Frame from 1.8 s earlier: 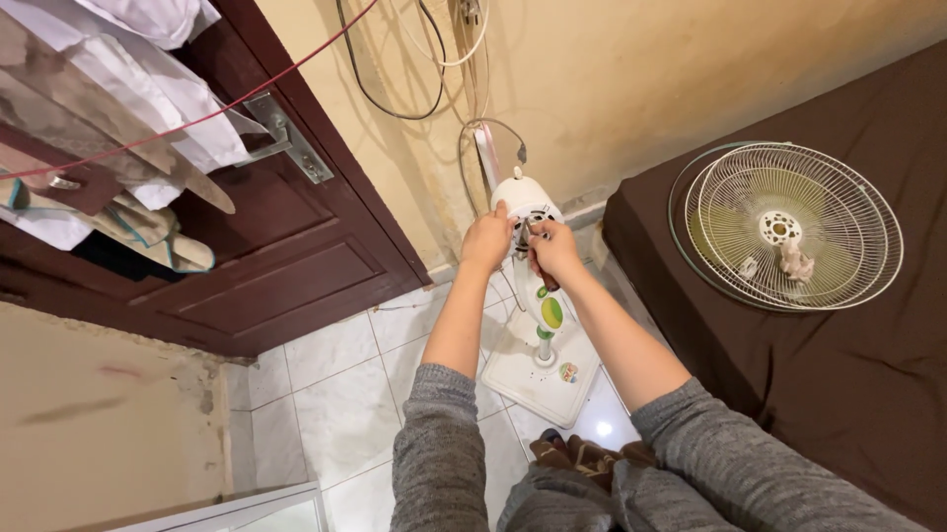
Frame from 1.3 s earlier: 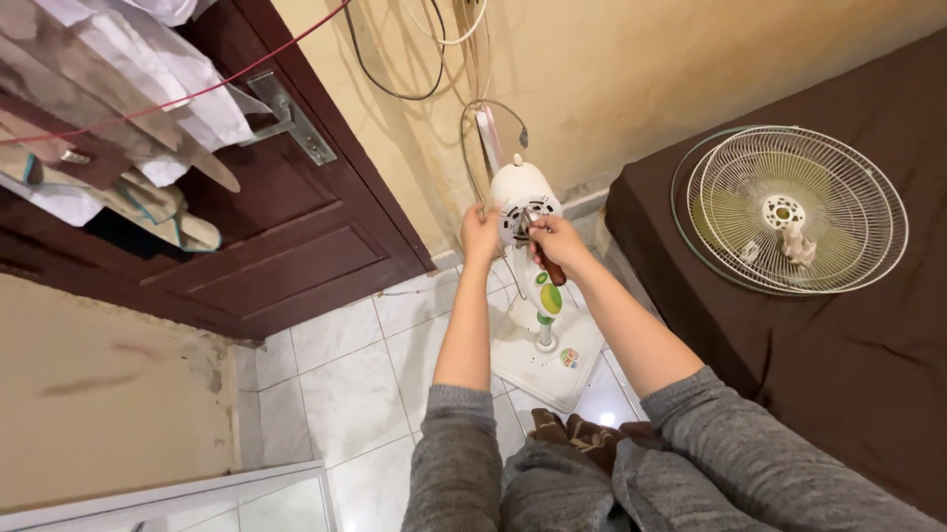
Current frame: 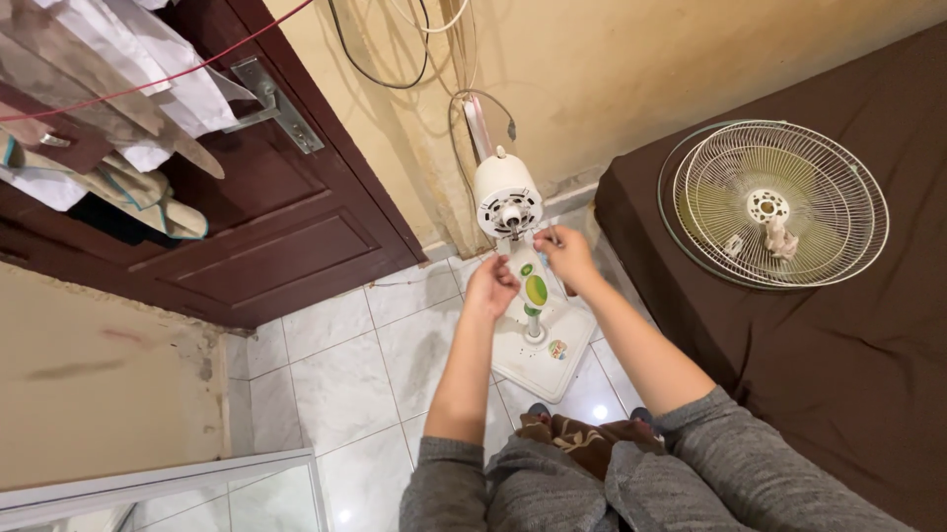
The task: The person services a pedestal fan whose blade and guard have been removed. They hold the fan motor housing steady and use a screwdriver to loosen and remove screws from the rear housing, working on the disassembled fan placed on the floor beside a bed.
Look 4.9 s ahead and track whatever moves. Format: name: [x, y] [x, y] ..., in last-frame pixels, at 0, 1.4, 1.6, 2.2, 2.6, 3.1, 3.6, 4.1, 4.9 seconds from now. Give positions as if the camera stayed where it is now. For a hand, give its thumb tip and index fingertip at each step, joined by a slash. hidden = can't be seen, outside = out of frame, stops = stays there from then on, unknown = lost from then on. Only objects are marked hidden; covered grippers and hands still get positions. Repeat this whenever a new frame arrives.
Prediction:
screwdriver with brown handle: [559, 251] [548, 205] [549, 206] [554, 207] [557, 216] [548, 235] [546, 233] [554, 253] [550, 256]
left hand: [490, 250]/[506, 252] [503, 199]/[480, 178] stops
right hand: [536, 242]/[536, 238] [532, 213]/[537, 210] [532, 211]/[546, 204] [526, 207]/[539, 194] [537, 214]/[555, 204] [543, 237]/[543, 236] [540, 233]/[540, 234] [541, 227]/[539, 233] [534, 225]/[537, 230]

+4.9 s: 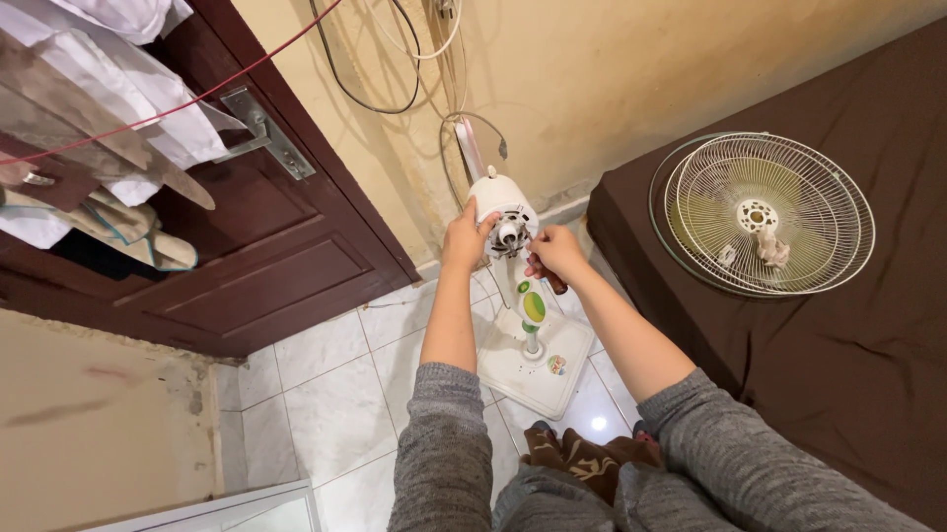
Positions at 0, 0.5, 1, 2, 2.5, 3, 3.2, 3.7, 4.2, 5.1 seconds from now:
screwdriver with brown handle: [546, 272] [545, 267] [542, 262] [546, 253] [541, 252] [539, 250] [542, 249] [542, 254] [542, 253] [542, 266]
left hand: [498, 213]/[472, 196] [498, 212]/[470, 198] [505, 254]/[511, 265] [555, 273]/[550, 274] [521, 258]/[501, 223] [521, 249]/[504, 231] stops
right hand: [529, 242]/[532, 247] [526, 233]/[523, 245] [523, 232]/[528, 237] [545, 246]/[551, 257] [539, 264]/[550, 261] [535, 264]/[550, 249] [539, 253]/[551, 249] [532, 262]/[546, 262] [538, 254]/[544, 245] [537, 244]/[536, 249]

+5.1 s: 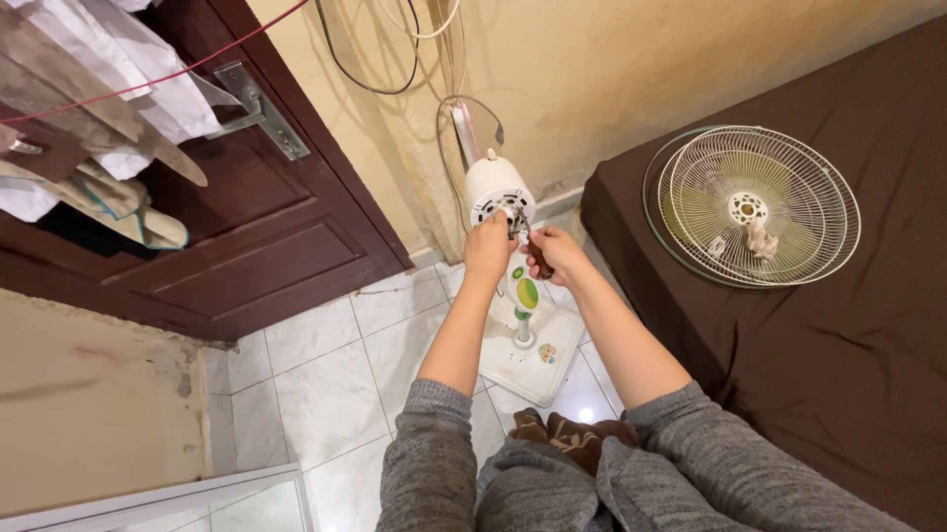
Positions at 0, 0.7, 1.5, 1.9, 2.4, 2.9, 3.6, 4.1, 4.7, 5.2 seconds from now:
left hand: [515, 241]/[501, 225] [508, 244]/[496, 251] [535, 257]/[533, 270] [541, 254]/[536, 268] [538, 255]/[528, 266] [544, 272]/[532, 265] [511, 246]/[470, 186] stops
right hand: [531, 232]/[530, 236] [532, 226]/[522, 239] [517, 233]/[525, 235] [517, 233]/[525, 237] [525, 224]/[521, 229] [535, 249]/[543, 253] [535, 243]/[542, 235] [531, 249]/[542, 246] [532, 244]/[543, 231] [528, 229]/[522, 236]

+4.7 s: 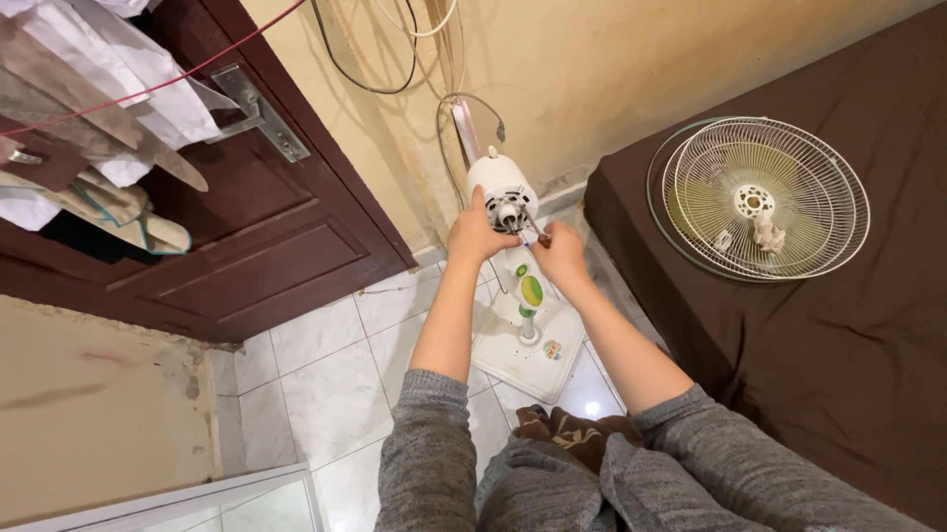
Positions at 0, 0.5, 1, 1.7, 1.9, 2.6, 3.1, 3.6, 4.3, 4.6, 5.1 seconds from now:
right hand: [535, 241]/[546, 229] [531, 227]/[525, 234] [531, 244]/[535, 225] [527, 234]/[530, 233] [529, 244]/[531, 235] [537, 224]/[525, 224] [534, 247]/[536, 237] [534, 223]/[531, 227] [528, 239]/[527, 227] stops

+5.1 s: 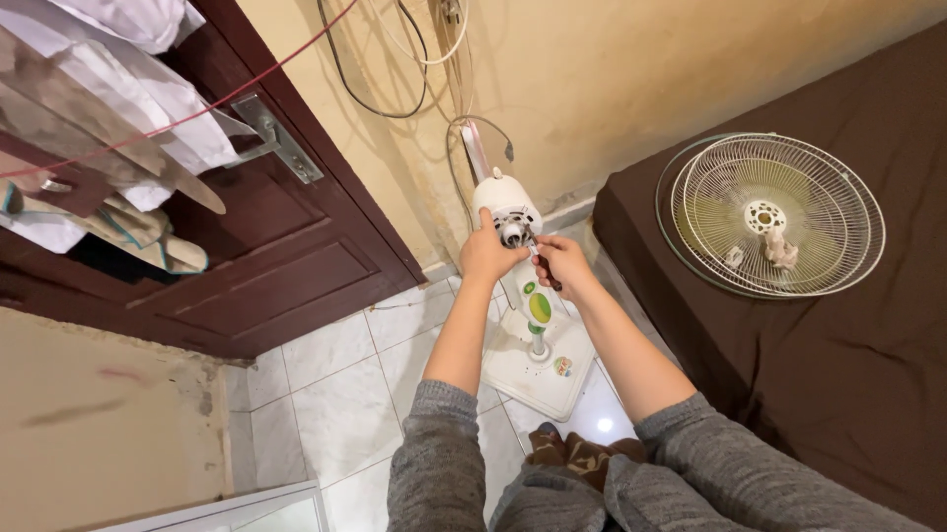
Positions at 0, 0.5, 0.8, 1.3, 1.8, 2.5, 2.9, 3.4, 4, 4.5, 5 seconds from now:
screwdriver with brown handle: [543, 265] [536, 251] [536, 259] [539, 266] [565, 276] [546, 306] [539, 307] [530, 273] [530, 249] [514, 237] [510, 239]
left hand: [526, 253]/[486, 214] [525, 249]/[490, 215] [524, 252]/[487, 215] [523, 249]/[486, 211] [485, 234]/[475, 236] [512, 290]/[540, 288] [517, 294]/[532, 285] [512, 278]/[513, 285] [503, 249]/[487, 236] [504, 238]/[499, 244] [504, 239]/[501, 245]
right hand: [539, 245]/[533, 240] [539, 265]/[536, 248] [534, 262]/[532, 245] [531, 255]/[529, 242] [555, 266]/[552, 258] [552, 320]/[554, 313] [544, 319]/[549, 310] [519, 280]/[522, 275] [523, 252]/[526, 247] [519, 244]/[520, 238] [520, 248]/[520, 241]

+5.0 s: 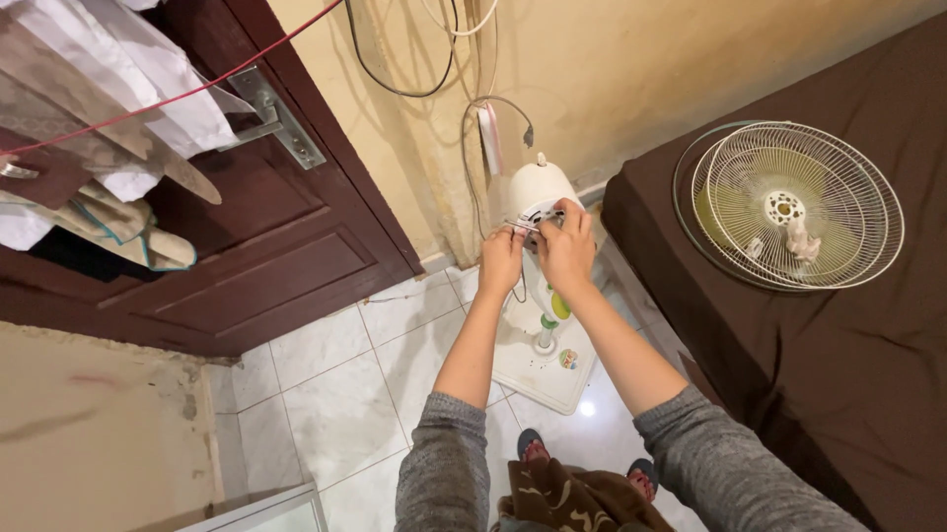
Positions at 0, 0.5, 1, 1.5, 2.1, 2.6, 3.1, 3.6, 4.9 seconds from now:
screwdriver with brown handle: [530, 231] [530, 226] [538, 219] [539, 221] [555, 224] [550, 258] [543, 256] [548, 275] [541, 271]
left hand: [521, 229]/[516, 236] [523, 231]/[517, 237] [530, 239]/[516, 239] [531, 237]/[515, 239] [531, 234]/[517, 237] [528, 232]/[516, 236] [529, 231]/[517, 236] [528, 226]/[518, 233] [534, 228]/[543, 231]
right hand: [539, 239]/[540, 232] [538, 238]/[544, 229] [540, 236]/[551, 221] [539, 236]/[551, 221] [557, 238]/[561, 226] [550, 268]/[548, 255] [547, 267]/[543, 251] [544, 247]/[550, 243] [530, 292]/[551, 275]

